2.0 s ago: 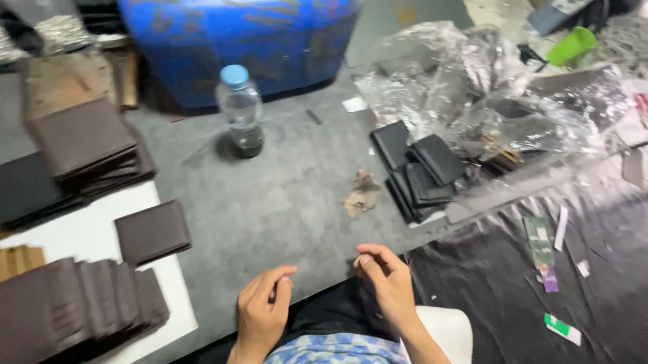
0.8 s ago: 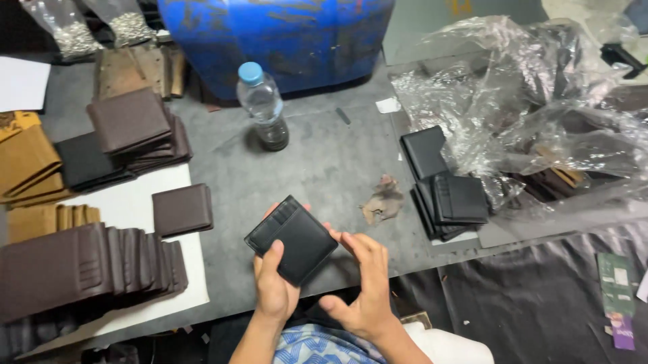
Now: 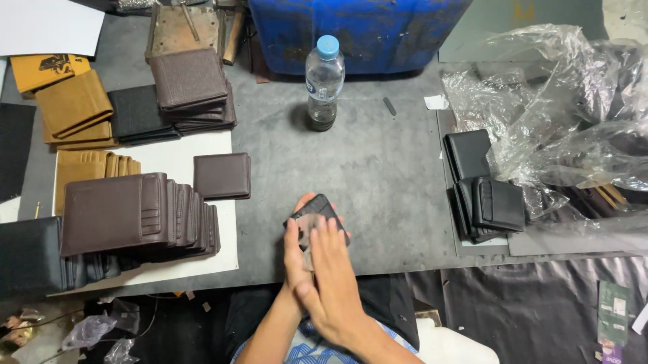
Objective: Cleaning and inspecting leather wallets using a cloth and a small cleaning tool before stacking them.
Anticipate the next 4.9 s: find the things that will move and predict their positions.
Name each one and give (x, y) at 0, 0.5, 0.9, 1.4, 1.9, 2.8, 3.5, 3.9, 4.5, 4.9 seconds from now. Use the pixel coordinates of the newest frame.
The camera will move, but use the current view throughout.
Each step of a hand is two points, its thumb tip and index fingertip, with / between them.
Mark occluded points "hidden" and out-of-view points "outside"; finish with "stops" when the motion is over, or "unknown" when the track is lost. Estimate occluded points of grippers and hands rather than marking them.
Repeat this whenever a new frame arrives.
black leather bifold wallet: (317, 217) (309, 235) (317, 221) (306, 225) (305, 236) (312, 212) (335, 212) (302, 210) (332, 206) (318, 230)
small beige cleaning cloth: (308, 231) (325, 222) (276, 250) (322, 219) (314, 208) (277, 244) (290, 229) (311, 227) (362, 208) (341, 211)
left hand: (292, 219)/(311, 197) (285, 227)/(315, 201) (278, 211)/(310, 190) (269, 215)/(304, 191) (267, 205)/(304, 187) (268, 203)/(301, 184) (317, 205)/(323, 181) (266, 209)/(304, 182) (303, 206)/(285, 180) (292, 206)/(330, 187)
right hand: (302, 284)/(313, 232) (316, 262)/(329, 205) (282, 326)/(284, 244) (313, 272)/(340, 213) (310, 260)/(327, 204) (282, 305)/(280, 233) (299, 288)/(297, 213) (309, 261)/(323, 217) (362, 226)/(366, 206) (321, 249)/(343, 193)

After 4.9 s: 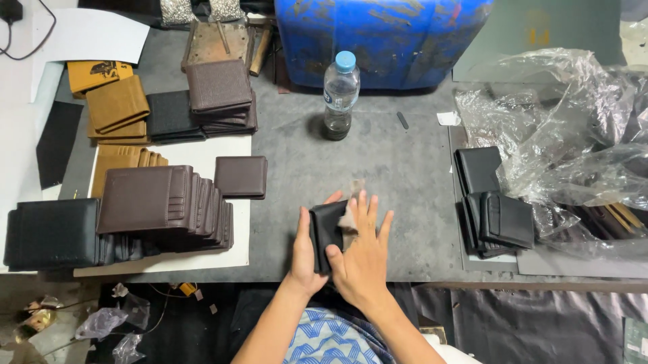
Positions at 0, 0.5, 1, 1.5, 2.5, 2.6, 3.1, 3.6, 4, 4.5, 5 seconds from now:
black leather bifold wallet: (327, 233) (344, 226) (340, 234) (353, 232) (331, 217) (335, 218) (341, 218) (299, 198) stops
small beige cleaning cloth: (350, 214) (311, 231) (381, 217) (346, 233) (362, 241) (367, 220) (402, 215) (370, 208) (338, 197) (335, 210) (329, 195)
black card holder insert: hidden hidden hidden hidden (339, 230) (344, 233) (369, 214) (346, 235) (326, 238) (313, 253) (315, 246)
left hand: (304, 207)/(341, 193) (312, 210)/(350, 203) (302, 206)/(336, 197) (354, 260)/(336, 197) (357, 244)/(328, 195) (355, 247)/(336, 198) (351, 241)/(338, 196) (321, 212)/(349, 187) (296, 213)/(333, 193) (288, 210)/(325, 185) (286, 206)/(315, 177)
right hand: (329, 248)/(353, 198) (298, 300)/(307, 233) (398, 227)/(381, 227) (362, 250)/(347, 229) (377, 235)/(357, 236) (373, 222)/(360, 212) (389, 208)/(386, 214) (366, 221)/(364, 217) (327, 247)/(341, 201) (315, 278)/(322, 213) (313, 243)/(332, 201)

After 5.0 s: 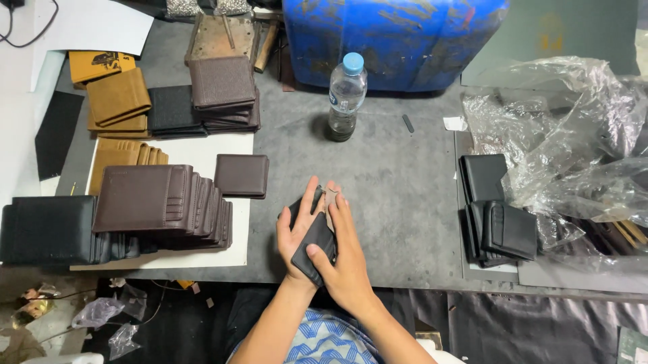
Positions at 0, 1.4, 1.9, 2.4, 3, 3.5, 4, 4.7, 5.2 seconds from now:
black leather bifold wallet: (302, 207) (302, 207) (302, 207) (302, 207) (302, 207) (302, 207) (302, 207) (302, 207) (322, 206)
small beige cleaning cloth: (330, 197) (301, 220) (325, 215) (339, 232) (354, 249) (369, 239) (311, 245) (406, 217) (380, 236)
black card holder insert: (314, 249) (309, 233) (301, 232) (332, 223) (326, 230) (318, 223) (323, 221) (376, 239) (370, 219)
left hand: (285, 208)/(316, 178) (259, 209)/(310, 180) (270, 203)/(309, 183) (313, 208)/(321, 198) (300, 217)/(323, 211) (282, 215)/(318, 200) (290, 213)/(327, 196) (372, 233)/(369, 213) (329, 227)/(314, 182)
right hand: (311, 246)/(333, 204) (297, 294)/(291, 255) (313, 273)/(308, 250) (367, 218)/(365, 210) (336, 248)/(347, 221) (375, 231)/(374, 230) (320, 256)/(312, 247) (412, 222)/(408, 214) (391, 236)/(387, 225)

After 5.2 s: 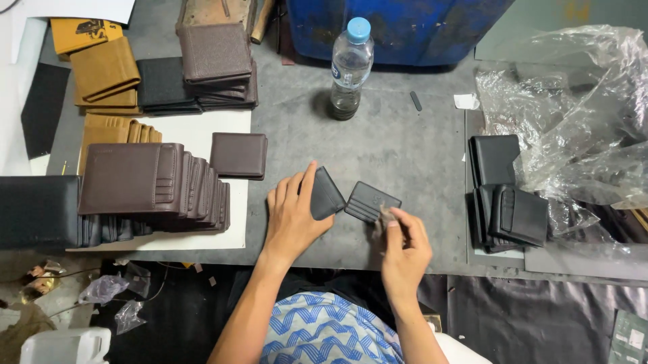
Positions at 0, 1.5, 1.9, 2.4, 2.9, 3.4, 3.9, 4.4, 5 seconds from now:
black leather bifold wallet: (321, 195) (317, 259) (321, 265) (315, 264) (318, 257) (308, 231) (309, 255) (339, 269) (342, 287)
small beige cleaning cloth: (383, 222) (377, 234) (355, 223) (339, 250) (324, 242) (306, 233) (355, 219) (410, 197) (368, 213)
left hand: (330, 213)/(314, 165) (365, 257)/(348, 193) (351, 255)/(347, 208) (350, 252)/(342, 208) (360, 255)/(340, 203) (285, 204)/(352, 202) (311, 205)/(333, 191) (333, 218)/(377, 260) (338, 220)/(359, 217)
right hand: (395, 223)/(391, 211) (382, 222)/(372, 218) (359, 231)/(353, 224) (345, 260)/(337, 253) (373, 226)/(354, 216) (295, 303)/(298, 247) (367, 251)/(368, 225) (385, 184)/(394, 183) (376, 199)/(373, 197)

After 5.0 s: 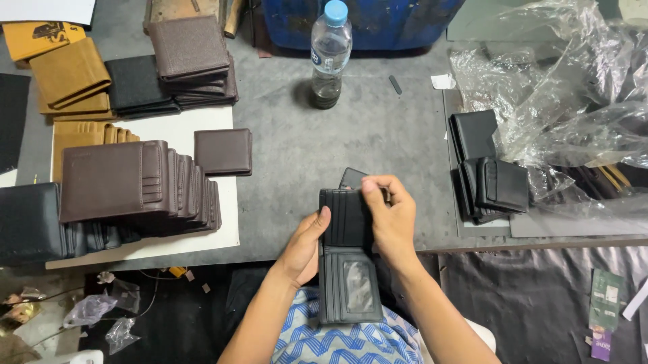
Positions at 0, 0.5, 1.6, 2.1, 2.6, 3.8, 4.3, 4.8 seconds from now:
black leather bifold wallet: (348, 253) (321, 209) (343, 245) (330, 208) (323, 187) (327, 203) (314, 232) (293, 206)
small beige cleaning cloth: (359, 197) (323, 214) (334, 161) (326, 172) (311, 193) (349, 233) (343, 225) (337, 216)
left hand: (329, 207)/(350, 202) (296, 196)/(319, 177) (324, 193)/(339, 180) (314, 134)/(314, 155) (235, 150)/(275, 138) (285, 236)/(260, 203) (306, 201)/(314, 196) (281, 179)/(285, 190)
right hand: (365, 182)/(361, 180) (310, 282)/(310, 228) (356, 198)/(343, 174) (324, 249)/(327, 211) (324, 238)/(311, 214) (367, 202)/(351, 212) (344, 202)/(332, 201) (334, 250)/(316, 243)

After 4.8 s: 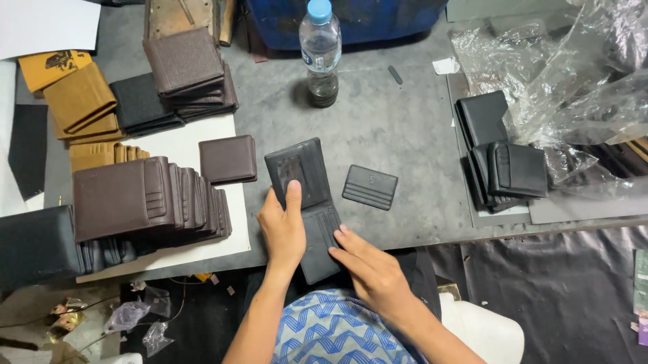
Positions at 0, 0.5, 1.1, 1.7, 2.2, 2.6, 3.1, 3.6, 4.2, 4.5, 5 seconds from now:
black leather bifold wallet: (307, 210) (344, 242) (346, 252) (329, 245) (323, 223) (315, 217) (312, 225) (309, 213) (335, 230) (332, 227) (320, 237)
small beige cleaning cloth: (351, 218) (344, 209) (354, 173) (366, 186) (350, 225) (383, 238) (346, 253) (342, 251) (370, 267) (362, 268) (336, 242)
left hand: (292, 184)/(298, 194) (328, 207)/(339, 216) (345, 230)/(341, 238) (311, 215)/(317, 212) (298, 194)/(299, 213) (291, 192)/(288, 212) (290, 196)/(292, 211) (286, 189)/(288, 201) (266, 216)/(308, 212) (321, 226)/(309, 199) (289, 214)/(331, 196)
right hand: (350, 251)/(331, 246) (347, 190)/(349, 161) (352, 184)/(354, 172) (377, 175)/(365, 180) (353, 217)/(356, 237) (387, 224)/(386, 220) (356, 259)/(343, 248) (350, 274)/(338, 260) (362, 236)/(368, 252) (370, 232)/(345, 234) (343, 259)/(332, 230)

